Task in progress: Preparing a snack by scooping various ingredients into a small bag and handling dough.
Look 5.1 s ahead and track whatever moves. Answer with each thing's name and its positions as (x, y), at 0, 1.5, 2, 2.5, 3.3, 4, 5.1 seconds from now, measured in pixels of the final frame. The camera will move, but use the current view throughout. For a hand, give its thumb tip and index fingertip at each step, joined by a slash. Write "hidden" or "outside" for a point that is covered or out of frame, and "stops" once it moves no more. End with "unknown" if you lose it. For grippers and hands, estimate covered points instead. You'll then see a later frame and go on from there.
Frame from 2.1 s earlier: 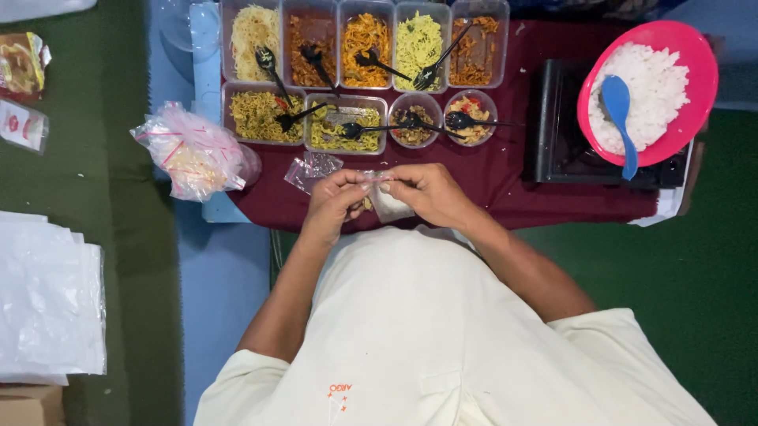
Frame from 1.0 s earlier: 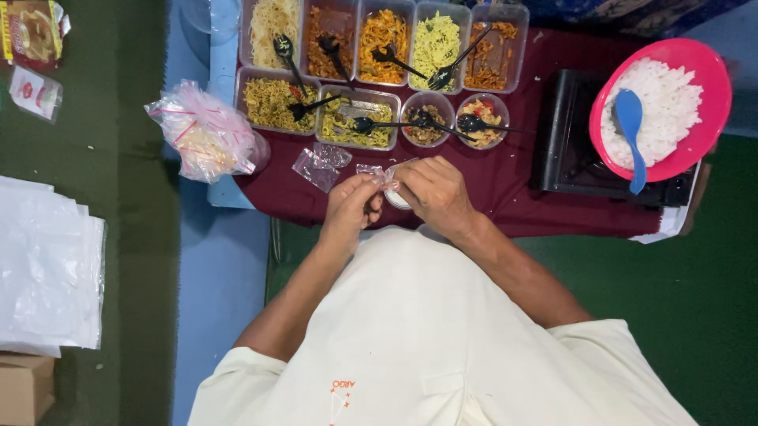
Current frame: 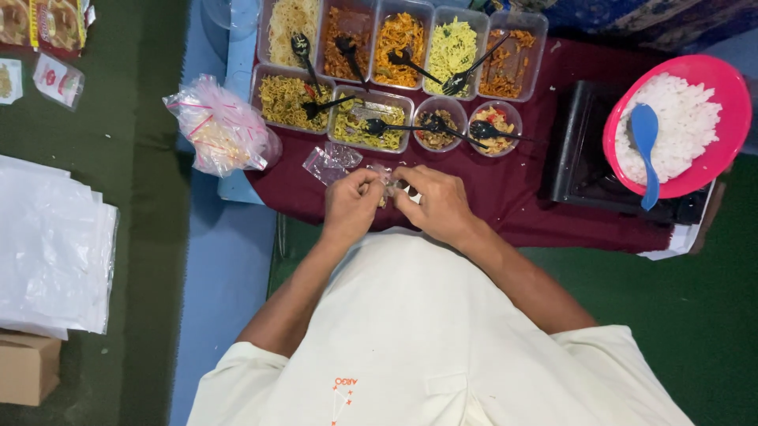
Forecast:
small clear zip bag for yellow noodles: (390, 188) (364, 193) (367, 197) (359, 200) (332, 206) (331, 210) (402, 137)
black plastic spork: (474, 66) (474, 66) (474, 66) (474, 66) (474, 66) (474, 66) (496, 46)
left hand: (379, 184)/(385, 182) (375, 201)/(373, 188) (388, 204)/(381, 201) (383, 207)/(375, 200) (358, 208)/(350, 204) (357, 208)/(350, 212) (431, 138)/(419, 139)
right hand: (395, 190)/(395, 175) (371, 193)/(376, 184) (382, 182)/(378, 172) (433, 153)/(435, 147) (427, 133)/(427, 128) (498, 61)/(496, 68) (516, 33)/(511, 38)

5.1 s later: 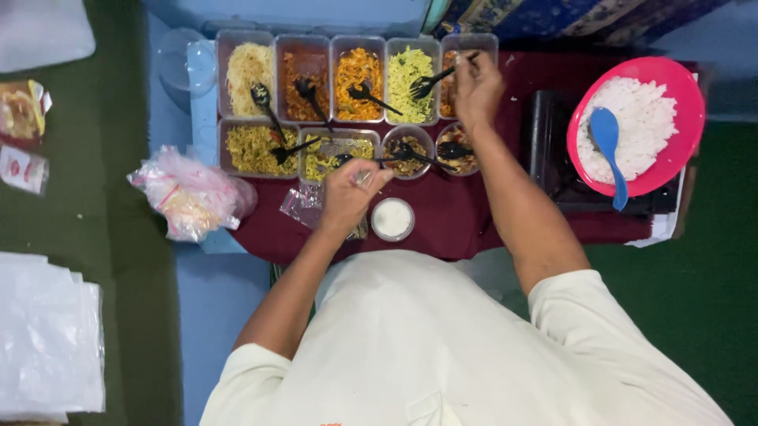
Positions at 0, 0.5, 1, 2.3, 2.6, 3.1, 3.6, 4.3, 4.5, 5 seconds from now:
small clear zip bag for yellow noodles: (362, 179) (370, 156) (363, 156) (397, 127) (402, 125) (400, 120) (396, 117) (408, 118) stops
black plastic spork: (443, 75) (425, 86) (428, 87) (471, 79) (466, 91) (438, 103) (427, 110) (435, 115) (434, 115) (430, 120)
left hand: (391, 175)/(380, 178) (401, 151)/(387, 153) (390, 153)/(377, 157) (425, 131)/(411, 135) (430, 129)/(415, 128) (418, 136)/(410, 124) (413, 129)/(411, 116) (432, 127)/(421, 108) (427, 133)/(422, 106) (419, 137)/(423, 125)
right hand: (461, 59)/(458, 64) (438, 72)/(439, 71) (446, 72)/(445, 77) (503, 58)/(500, 70) (499, 69)/(493, 80) (455, 96)/(455, 92) (434, 112)/(438, 106) (439, 116)/(441, 113) (440, 112)/(442, 107) (437, 120)/(434, 118)

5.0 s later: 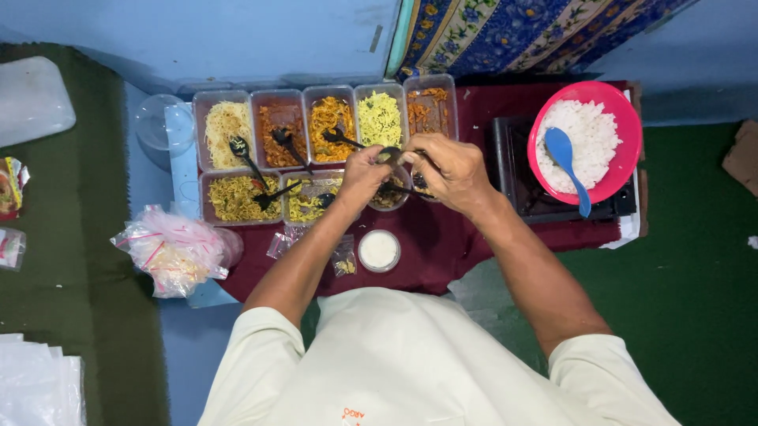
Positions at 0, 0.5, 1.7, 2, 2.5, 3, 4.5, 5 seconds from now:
small clear zip bag for yellow noodles: (383, 159) (379, 157) (351, 172) (341, 177) (341, 177) (343, 181) (397, 152) (393, 151)
black plastic spork: (402, 154) (407, 148) (402, 122) (392, 129) (393, 132) (399, 132) (440, 120) (424, 132)
left hand: (394, 170)/(396, 158) (397, 167)/(389, 152) (376, 178)/(365, 168) (364, 180)/(353, 171) (362, 179)/(350, 170) (367, 182)/(355, 175) (422, 163)/(413, 147) (414, 165)/(406, 148)
right hand: (408, 153)/(405, 152) (417, 143)/(417, 140) (410, 114)/(409, 112) (405, 120)/(402, 117) (403, 121)/(401, 124) (418, 114)/(416, 121) (455, 109)/(452, 111) (434, 133)/(434, 128)

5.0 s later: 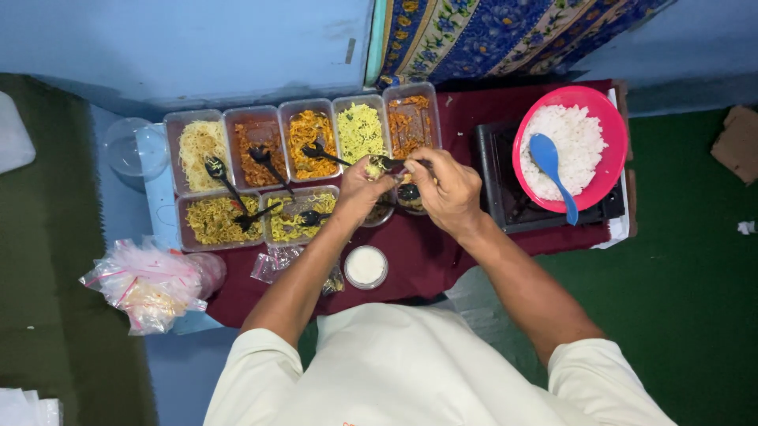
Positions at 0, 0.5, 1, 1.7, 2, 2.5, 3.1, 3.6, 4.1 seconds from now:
small clear zip bag for yellow noodles: (374, 170) (373, 172) (356, 188) (361, 189) (377, 188) (377, 192) (372, 188) (366, 193) (360, 196)
black plastic spork: (399, 162) (402, 163) (396, 136) (379, 137) stops
left hand: (396, 183)/(388, 167) (399, 184)/(390, 168) (386, 197)/(373, 184) (391, 193)/(381, 185) (402, 194)/(393, 184) (407, 196)/(398, 186) (391, 189)/(382, 172) (387, 188)/(377, 174) (391, 204)/(363, 162)
right hand: (410, 161)/(410, 157) (417, 159)/(417, 157) (412, 116)/(408, 127) (386, 175)/(358, 157) (402, 173)/(377, 157) (409, 183)/(384, 179) (385, 205)/(389, 196) (373, 209)/(372, 198) (372, 213)/(364, 206)

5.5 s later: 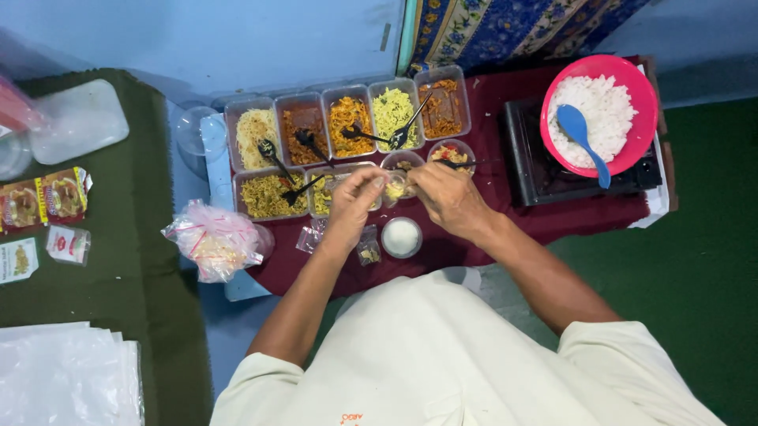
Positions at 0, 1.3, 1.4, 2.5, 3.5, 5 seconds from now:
small clear zip bag for yellow noodles: (394, 185) (368, 220) (383, 222) (409, 246) (362, 268) (342, 260)
left hand: (383, 181)/(390, 174) (342, 200)/(357, 190) (320, 197)/(346, 184) (393, 238)/(391, 233) (351, 251)/(353, 248) (330, 246)/(333, 241)
right hand: (411, 183)/(404, 183) (383, 209)/(380, 207) (388, 201)/(385, 200) (424, 235)/(418, 238) (370, 255)/(365, 256) (368, 235)/(364, 226)

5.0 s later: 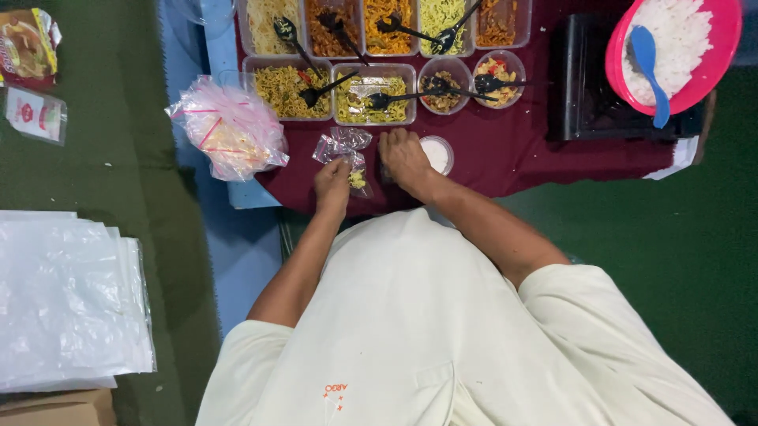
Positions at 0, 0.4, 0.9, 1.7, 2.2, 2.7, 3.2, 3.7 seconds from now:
small clear zip bag for yellow noodles: (358, 179) (356, 177) (353, 181) (366, 171) (372, 167) (363, 166) (370, 168) (372, 169)
left hand: (347, 161)/(350, 157) (348, 160)/(348, 158) (345, 164)/(346, 162) (358, 155)/(360, 151) (374, 156)/(375, 152) (356, 149)/(359, 146) (370, 150)/(374, 154) (385, 166)/(382, 164)
right hand: (389, 154)/(387, 143) (391, 151)/(390, 148) (389, 151)/(390, 150) (402, 159)/(399, 154) (387, 161)/(382, 153) (399, 190)/(394, 191) (384, 166)/(384, 162) (386, 159)/(381, 154)

